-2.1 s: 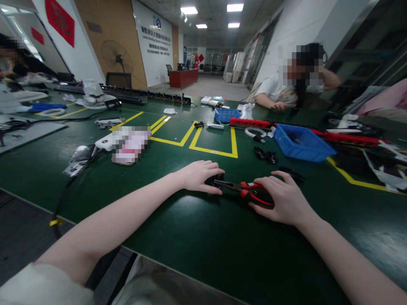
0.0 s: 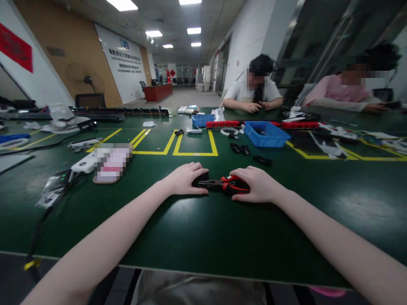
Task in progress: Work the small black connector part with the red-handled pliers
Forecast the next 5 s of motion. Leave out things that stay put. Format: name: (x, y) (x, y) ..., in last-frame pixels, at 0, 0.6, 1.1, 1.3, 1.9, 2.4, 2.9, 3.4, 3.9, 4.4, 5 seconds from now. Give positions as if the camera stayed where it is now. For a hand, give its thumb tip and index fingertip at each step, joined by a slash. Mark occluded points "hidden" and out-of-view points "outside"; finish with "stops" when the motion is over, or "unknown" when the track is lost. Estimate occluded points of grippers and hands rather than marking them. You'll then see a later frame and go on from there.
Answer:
red-handled pliers: (224, 183) (221, 182) (222, 181) (224, 179) (225, 175) (225, 177) (225, 178) (225, 179) stops
right hand: (232, 195)/(228, 176) (230, 193)/(224, 176) (233, 191)/(227, 174) (235, 188)/(230, 171) (232, 182)/(232, 166) (231, 185)/(231, 170) (232, 186)/(230, 171) (231, 187)/(230, 173) (231, 187)/(229, 173) (232, 187)/(230, 172) (232, 190)/(231, 178)

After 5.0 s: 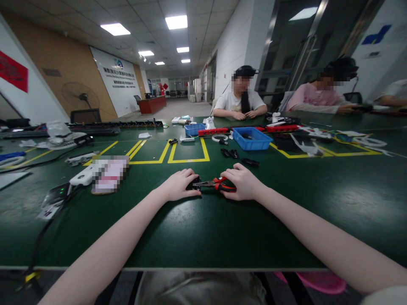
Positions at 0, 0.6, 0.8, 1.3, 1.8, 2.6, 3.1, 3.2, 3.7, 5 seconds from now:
right hand: (222, 191)/(221, 180) (223, 192)/(221, 180) (223, 192)/(221, 180) (223, 192)/(220, 178) (222, 191)/(218, 178) (222, 186)/(215, 172) (222, 189)/(216, 176) stops

